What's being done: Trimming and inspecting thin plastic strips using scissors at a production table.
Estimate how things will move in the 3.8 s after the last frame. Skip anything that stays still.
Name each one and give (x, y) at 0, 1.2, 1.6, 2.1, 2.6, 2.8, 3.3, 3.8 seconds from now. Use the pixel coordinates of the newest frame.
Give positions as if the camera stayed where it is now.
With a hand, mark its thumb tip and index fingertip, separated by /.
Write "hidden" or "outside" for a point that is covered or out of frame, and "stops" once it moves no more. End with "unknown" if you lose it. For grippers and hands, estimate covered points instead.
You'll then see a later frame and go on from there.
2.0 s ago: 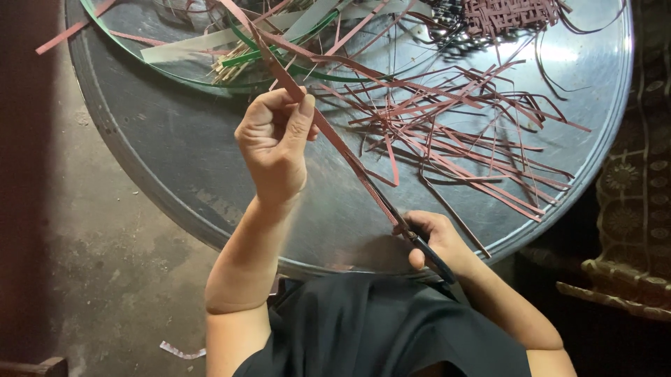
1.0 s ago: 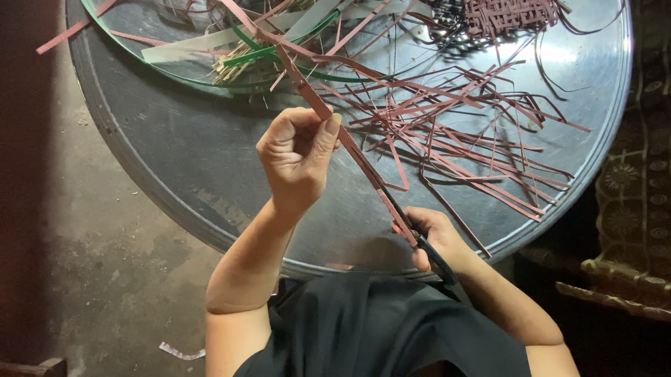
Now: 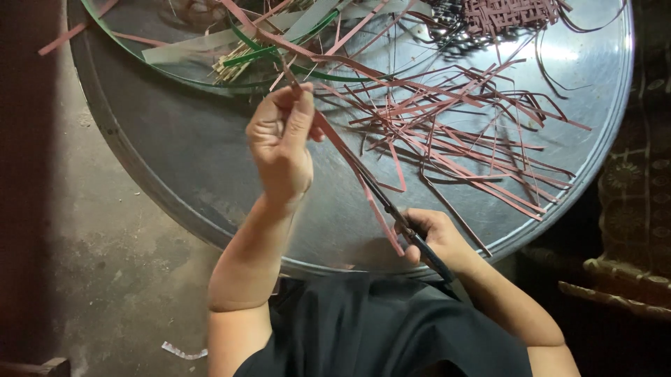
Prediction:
pink plastic strip: (331, 134) (347, 145) (347, 145) (344, 147) (344, 149) (348, 153) (348, 151) (352, 155)
left hand: (308, 97)/(313, 94) (328, 114)/(328, 113) (331, 115)/(328, 115) (311, 107)/(304, 85) (312, 106)/(297, 79) (327, 112)/(311, 85) (330, 114)/(312, 90) (320, 112)/(311, 95)

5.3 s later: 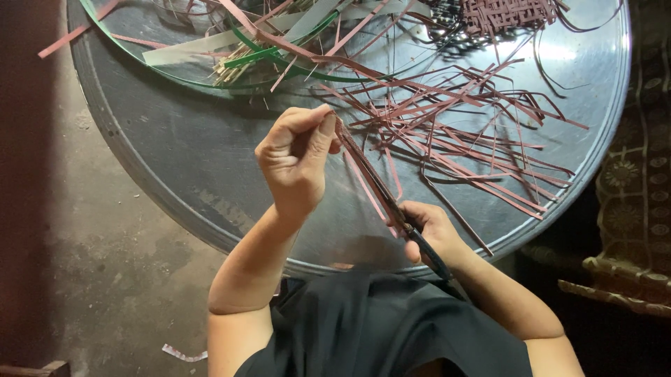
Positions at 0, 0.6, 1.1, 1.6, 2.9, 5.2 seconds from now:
large black scissors: (405, 224) (406, 223) (403, 213) (399, 208) (389, 166) (549, 87)
pink plastic strip: (361, 165) (363, 165) (372, 163) (368, 159) (374, 121) hidden
wide pink plastic strip: (311, 57) (311, 57) (311, 57) (311, 57) (311, 57) (312, 41)
left hand: (333, 120)/(328, 111) (333, 119)/(332, 110) (342, 125)/(343, 110) (335, 118)/(336, 105) (374, 126)/(350, 91) outside
right hand: (409, 262)/(397, 231) (405, 256)/(396, 228) (411, 246)/(391, 213) (395, 236)/(392, 213) (379, 188)/(386, 184) (499, 92)/(503, 99)

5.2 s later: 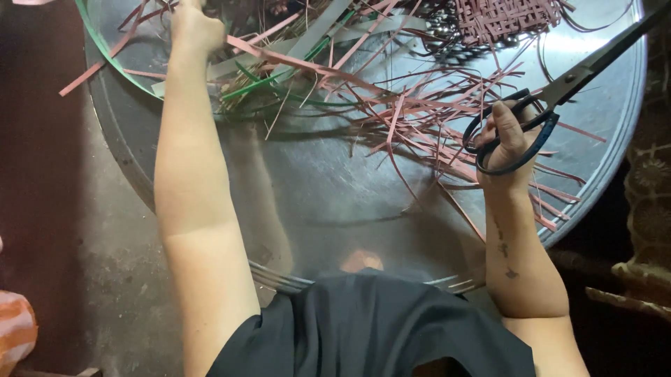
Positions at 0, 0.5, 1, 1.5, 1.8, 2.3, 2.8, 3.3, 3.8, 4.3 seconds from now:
large black scissors: (550, 96) (543, 95) (543, 100) (544, 106) (564, 106) (561, 106) (558, 110) (420, 172) (407, 172) (435, 166)
wide pink plastic strip: (304, 65) (287, 66) (247, 186) (247, 186) (247, 186) (247, 186) (246, 137) (304, 129) (318, 132) (351, 131)
thin curved pink strip: hidden hidden hidden hidden (420, 174) (384, 231) (384, 231) (344, 266) (340, 267) (338, 274)
left hand: (213, 26)/outside outside unknown
right hand: (497, 104)/(503, 110) (487, 104)/(492, 108) (488, 107)/(492, 109) (493, 108)/(501, 116) (515, 106)/(518, 114) (513, 107)/(516, 116) (506, 110)/(509, 118) (382, 204)/(377, 192) (374, 200)/(384, 184) (393, 191)/(402, 173)

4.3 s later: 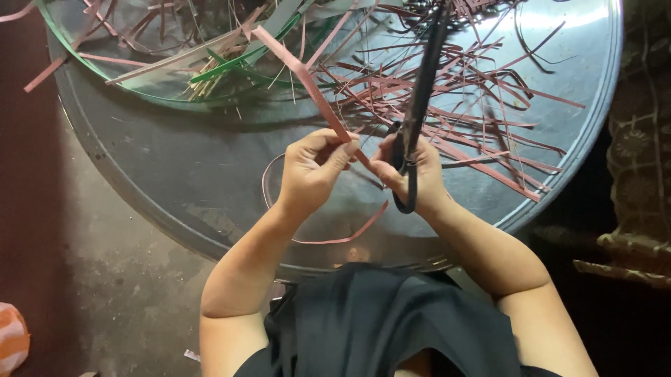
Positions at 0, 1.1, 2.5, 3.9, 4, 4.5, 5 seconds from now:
large black scissors: (410, 136) (384, 220) (380, 226) (382, 222) stops
wide pink plastic strip: (323, 105) (205, 90) (260, 88) (270, 86) stops
left hand: (357, 144)/(356, 139) (243, 116)/(179, 78) (289, 121)/(269, 101) (296, 121)/(279, 99) stops
right hand: (369, 164)/(378, 146) (392, 253)/(369, 224) (389, 273)/(361, 222) (413, 270)/(367, 226) (413, 270)/(366, 224) (414, 269)/(374, 224) (417, 268)/(373, 224)

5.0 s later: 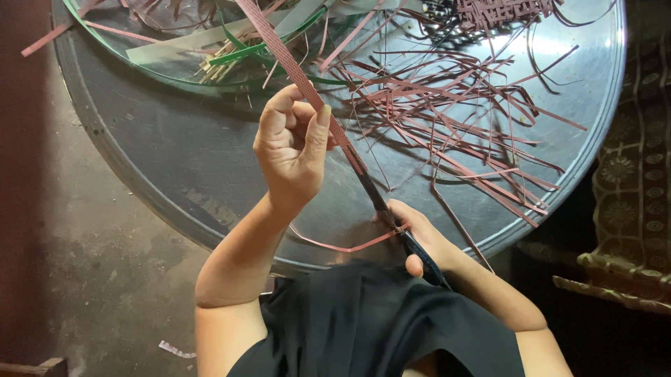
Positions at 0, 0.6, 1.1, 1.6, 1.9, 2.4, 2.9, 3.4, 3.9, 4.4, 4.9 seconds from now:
wide pink plastic strip: (299, 78) (300, 77) (301, 77) (302, 77) (300, 76) (304, 77) (309, 80) (309, 81) (307, 82) (287, 92) (303, 91)
left hand: (322, 114)/(308, 91) (325, 112)/(309, 92) (325, 110)/(310, 85) (324, 113)/(310, 90) (325, 113)/(311, 89) (328, 113)/(311, 90) (330, 113)/(316, 92) (328, 114)/(314, 93) (327, 113)/(311, 89) (290, 92)/(275, 60) (317, 105)/(288, 62)
right hand: (425, 271)/(378, 226) (426, 273)/(383, 229) (429, 273)/(383, 226) (425, 270)/(385, 225) (425, 273)/(387, 227) (423, 272)/(388, 230) (411, 264)/(390, 230) (403, 258)/(391, 229) (400, 258)/(391, 230) (400, 259)/(385, 243) (418, 257)/(379, 230)

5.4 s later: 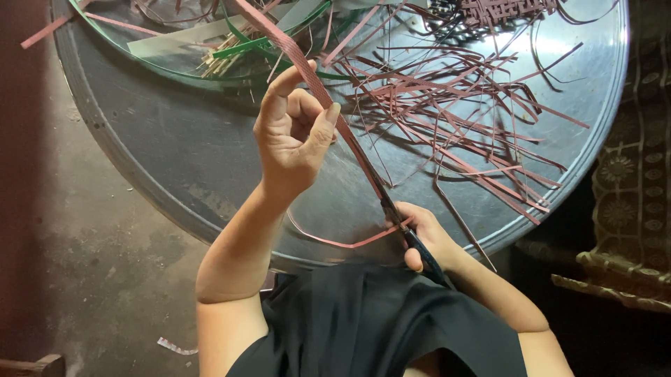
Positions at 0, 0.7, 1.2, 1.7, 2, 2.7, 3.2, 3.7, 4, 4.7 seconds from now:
wide pink plastic strip: (320, 92) (321, 93) (304, 103) (289, 106) (292, 106) (314, 103) (312, 101) (310, 105) (305, 108) (320, 108)
left hand: (336, 110)/(310, 66) (335, 109)/(309, 66) (296, 91)/(280, 54) (274, 86)/(274, 65) (286, 91)/(265, 59) (326, 107)/(309, 74) (322, 106)/(305, 74) (306, 105)/(290, 68) (301, 99)/(281, 56) (332, 113)/(309, 70)

